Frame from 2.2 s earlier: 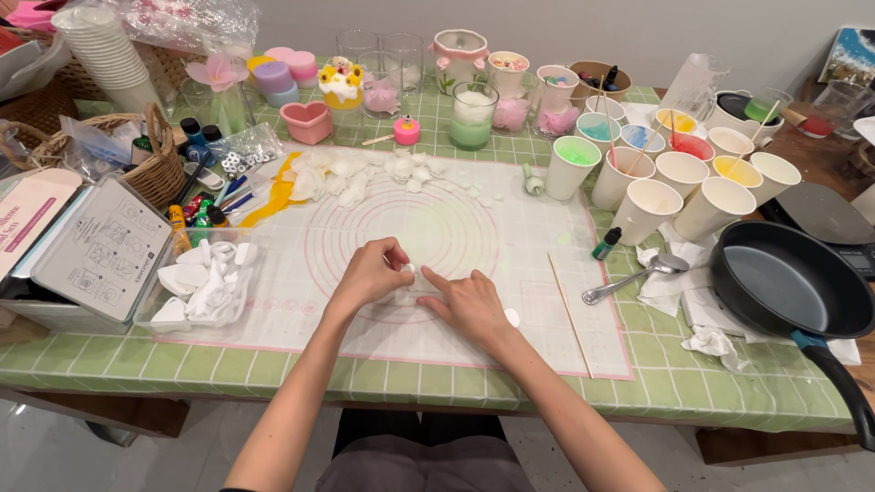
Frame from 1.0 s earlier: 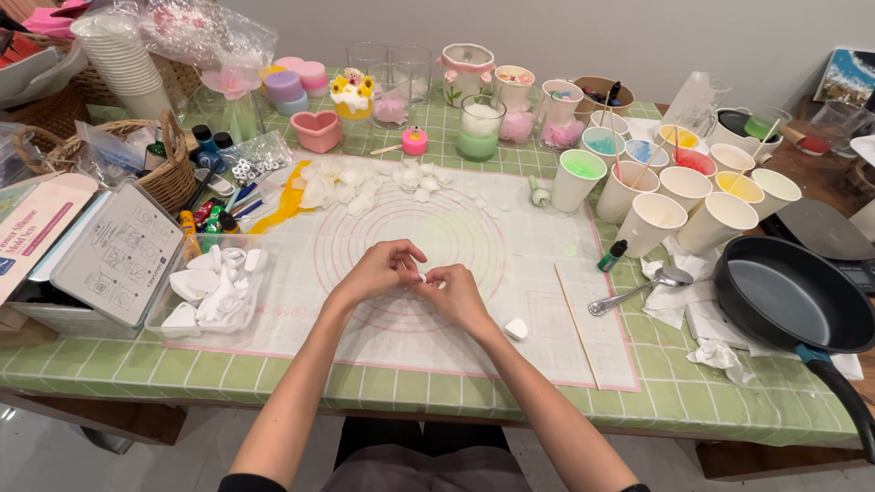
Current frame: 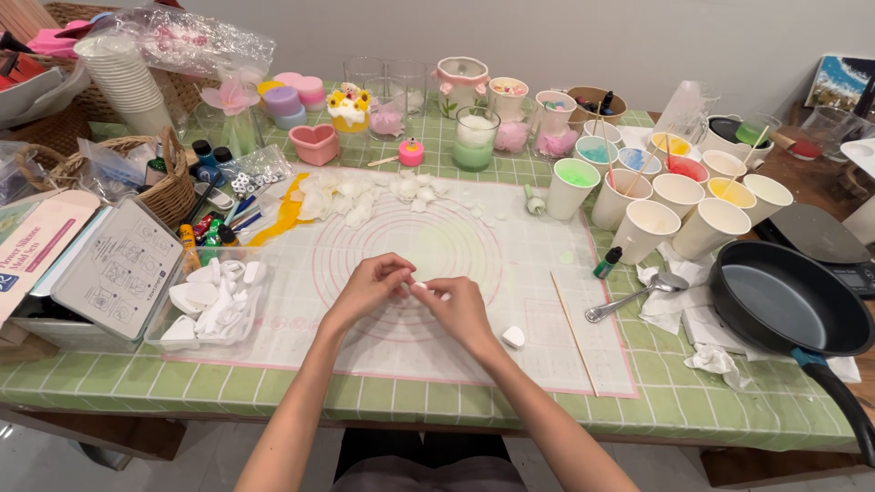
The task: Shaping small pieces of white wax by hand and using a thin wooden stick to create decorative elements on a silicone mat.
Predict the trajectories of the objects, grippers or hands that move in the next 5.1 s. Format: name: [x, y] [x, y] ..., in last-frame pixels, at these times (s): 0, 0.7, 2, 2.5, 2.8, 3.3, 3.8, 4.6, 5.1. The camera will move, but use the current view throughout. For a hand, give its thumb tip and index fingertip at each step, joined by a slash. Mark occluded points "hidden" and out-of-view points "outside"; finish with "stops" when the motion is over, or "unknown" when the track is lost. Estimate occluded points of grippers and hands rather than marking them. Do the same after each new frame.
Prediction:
white petal-shaped outline cutter: [414, 283] [486, 233] [492, 227] [487, 225] [480, 224] [490, 290] [491, 302] stops
white petal press mold, cupped half: hidden [507, 254] hidden [519, 248] hidden hidden hidden [495, 242] [488, 242]
left hand: [408, 275]/[414, 274] [485, 240]/[486, 230] [493, 236]/[494, 236] [483, 232]/[485, 232] [473, 221]/[479, 227] [487, 291]/[494, 278] [494, 235]/[492, 234] [488, 239]/[484, 240] [483, 232]/[476, 231]
right hand: [416, 290]/[421, 288] [505, 223]/[491, 243] [500, 234]/[493, 229] [498, 234]/[491, 234] [499, 233]/[490, 237] [514, 226]/[504, 231] [506, 232]/[498, 244] [505, 233]/[491, 230] [498, 235]/[486, 230]

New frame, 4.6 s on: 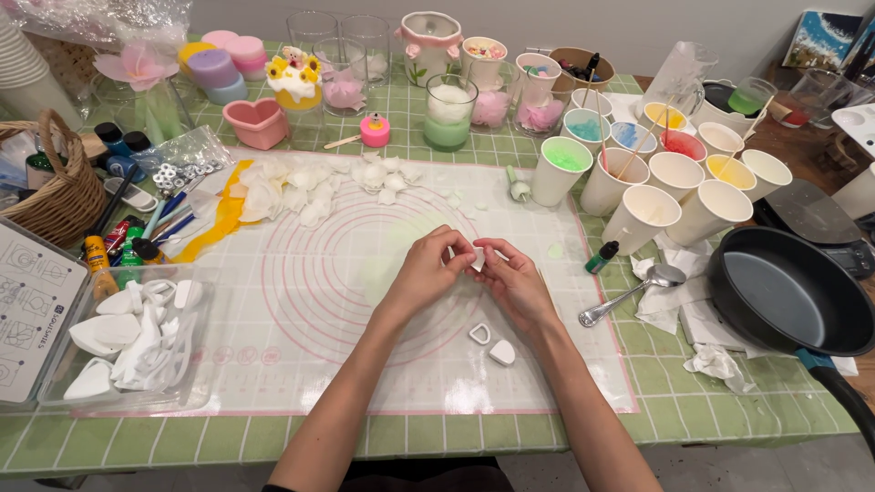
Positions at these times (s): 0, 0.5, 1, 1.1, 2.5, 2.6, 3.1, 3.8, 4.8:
white petal press mold, top half: [502, 353] [502, 353] [502, 353] [499, 352] [485, 238] [483, 240] [481, 246] [474, 239] [456, 249]
white petal press mold, cupped half: [479, 258] [471, 258] [502, 233] [503, 232] [486, 247] [484, 249] [480, 252] [480, 244] [491, 246]
thin white wax petal: [477, 253] [470, 254] [502, 231] [503, 230] hidden hidden hidden hidden [489, 242]
left hand: [472, 258]/[467, 258] [466, 251]/[458, 250] [497, 350]/[508, 324] [496, 360]/[510, 337] [491, 260]/[480, 217] [493, 259]/[488, 227] [477, 254]/[481, 244] [478, 235]/[482, 222] [479, 245]/[482, 232]
right hand: [490, 248]/[474, 244] [483, 251]/[467, 243] [521, 234]/[509, 220] [522, 233]/[511, 220] [492, 250]/[493, 219] [488, 254]/[487, 225] [484, 252]/[479, 239] [484, 248]/[476, 226] [501, 244]/[490, 236]

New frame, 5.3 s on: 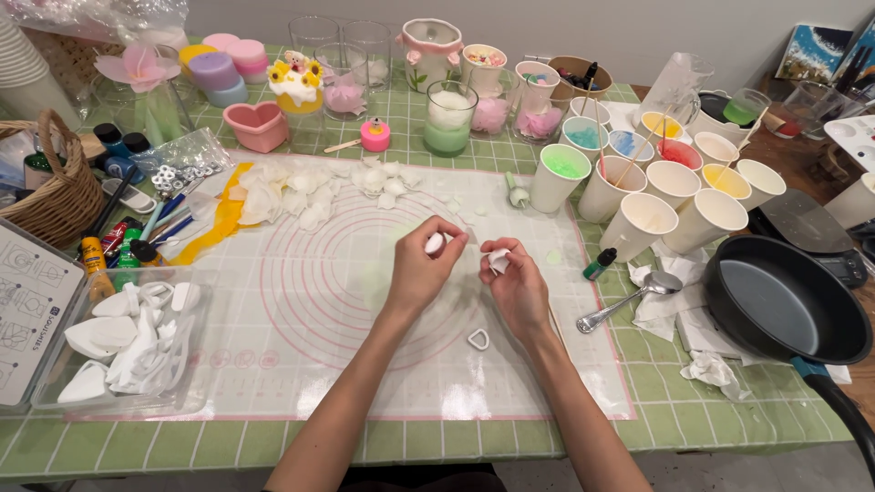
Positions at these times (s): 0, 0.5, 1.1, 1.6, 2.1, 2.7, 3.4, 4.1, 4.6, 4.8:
white petal-shaped outline cutter: [477, 339] [477, 339] [477, 339] [477, 339] [477, 339] [477, 339] [485, 341] [396, 289] [405, 293] [409, 301]
white petal press mold, top half: [435, 243] [435, 250] [434, 250] [440, 254] [432, 251] hidden hidden [447, 359] stops
white petal press mold, cupped half: [498, 260] [491, 275] [501, 273] [500, 275] [502, 275] [512, 268] [530, 263] [501, 274] [479, 284] [469, 297]
thin white wax petal: [470, 236] [464, 253] [470, 247] [470, 252] [471, 249] [382, 217] hidden hidden hidden hidden
left hand: [463, 238]/[460, 240] [458, 251]/[449, 254] [465, 248]/[459, 250] [468, 250]/[459, 252] [463, 249]/[459, 248] [377, 223]/[372, 223] [476, 373]/[473, 346] [405, 295]/[397, 283] [414, 296]/[403, 287] [407, 293]/[403, 282]
right hand: [512, 252]/[495, 243] [470, 269]/[470, 256] [475, 263]/[487, 244] [477, 263]/[478, 254] [480, 260]/[482, 253] [492, 250]/[489, 241] [513, 243]/[507, 237] [486, 256]/[479, 250] [455, 277]/[449, 271] [440, 293]/[431, 282]

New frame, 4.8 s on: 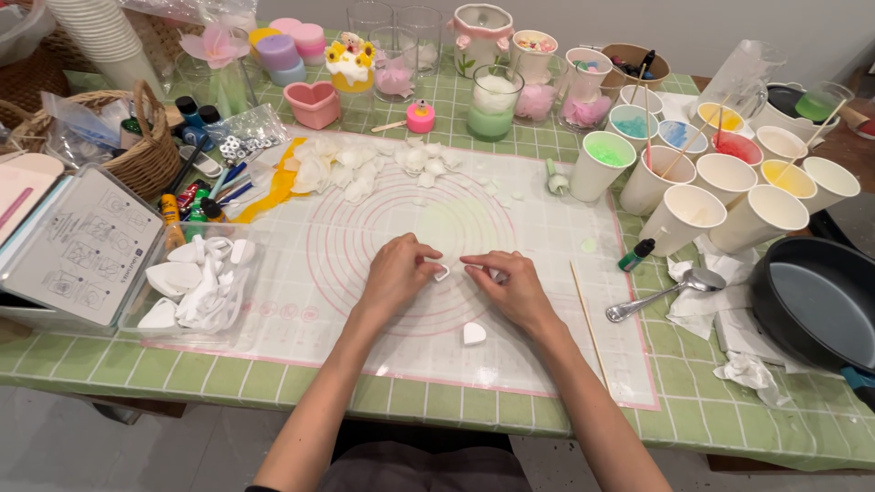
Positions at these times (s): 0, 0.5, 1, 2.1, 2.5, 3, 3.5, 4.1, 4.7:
white petal-shaped outline cutter: [440, 273] [445, 275] [444, 274] hidden hidden [459, 222] [499, 223] stops
white petal press mold, cupped half: [499, 276] hidden hidden hidden hidden [508, 269] [522, 249] [511, 254] [517, 250]
thin white wax petal: hidden hidden hidden hidden hidden [461, 220] [501, 221] stops
left hand: [440, 268]/[437, 257] [443, 282]/[432, 269] [437, 281]/[434, 276] [446, 273]/[443, 260] [449, 277]/[440, 268] [443, 218]/[452, 218] [485, 225]/[493, 225] [488, 234]/[494, 239] [493, 228]/[502, 231]
right hand: [471, 269]/[463, 259] [464, 284]/[451, 276] [453, 277]/[462, 292] [466, 294]/[464, 267] [448, 305]/[459, 276] [468, 268]/[478, 228] [495, 240]/[505, 218] [487, 244]/[493, 224] [491, 240]/[500, 223]

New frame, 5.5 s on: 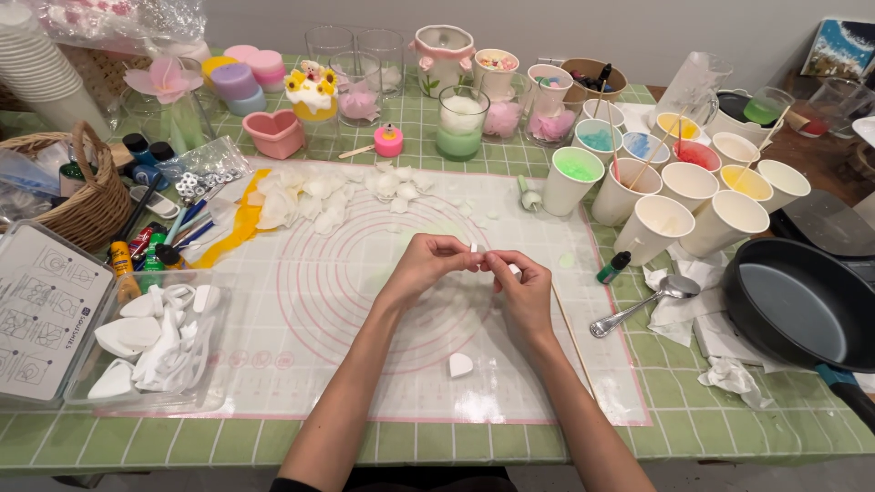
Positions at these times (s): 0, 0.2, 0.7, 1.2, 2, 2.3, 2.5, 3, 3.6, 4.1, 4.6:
white petal-shaped outline cutter: [474, 249] [461, 249] [446, 244] [447, 244] [472, 261] [476, 287] [478, 304] [485, 347] stops
white petal press mold, top half: [459, 364] [459, 364] [459, 364] [459, 364] [459, 364] [459, 364] [459, 364] [461, 351] [478, 247] [481, 250] [492, 252]
white petal press mold, cupped half: [514, 271] [518, 268] [514, 268] [480, 264] [496, 253] [508, 247] [508, 247] [506, 248] [490, 251] [490, 251] [491, 258]
thin white wax petal: [481, 256] [486, 253] [483, 252] [478, 258] [495, 251] [508, 245] [508, 244] [506, 246] hidden hidden hidden
left hand: [474, 258]/[477, 260] [461, 239]/[463, 245] [474, 252]/[451, 254] [470, 259]/[449, 254] [490, 272]/[467, 264] [493, 351]/[492, 338] [488, 361]/[488, 329] [452, 369]/[460, 345] [482, 257]/[476, 244] [484, 263]/[482, 238] [498, 268]/[500, 242]
right hand: [488, 259]/[481, 259] [493, 255]/[488, 257] [491, 255]/[487, 264] [492, 260]/[483, 253] [497, 255]/[491, 238] [516, 248]/[509, 232] [518, 249]/[512, 232] [522, 247]/[510, 231] [498, 253]/[489, 238] [496, 254]/[490, 240] [496, 261]/[486, 240]

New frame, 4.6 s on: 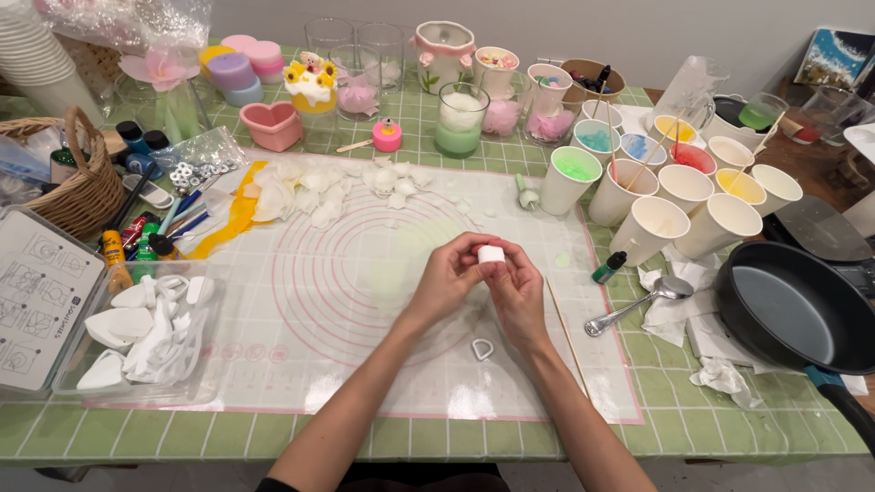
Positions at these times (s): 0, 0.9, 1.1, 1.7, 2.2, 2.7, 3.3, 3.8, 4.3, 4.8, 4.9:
white petal press mold, top half: [491, 253] [491, 255] [490, 247] [483, 252] [463, 236] [465, 254] [437, 247] [441, 252] [445, 254] [417, 236] [376, 219]
white petal press mold, cupped half: [491, 260] [491, 261] [490, 254] [490, 255] [491, 250] [496, 254] [511, 277] [508, 279] [512, 278] stops
thin white wax petal: hidden hidden hidden hidden [491, 247] [497, 250] [477, 244] [480, 253] [481, 250] [450, 225] [401, 210]
left hand: [498, 270]/[500, 244] [489, 264]/[495, 250] [492, 257]/[493, 241] [478, 246]/[482, 235] [461, 234]/[468, 221] [486, 254]/[490, 241] [468, 244]/[459, 246] [474, 251]/[469, 250] [472, 250]/[467, 247] [443, 231]/[439, 228] [396, 214]/[391, 213]

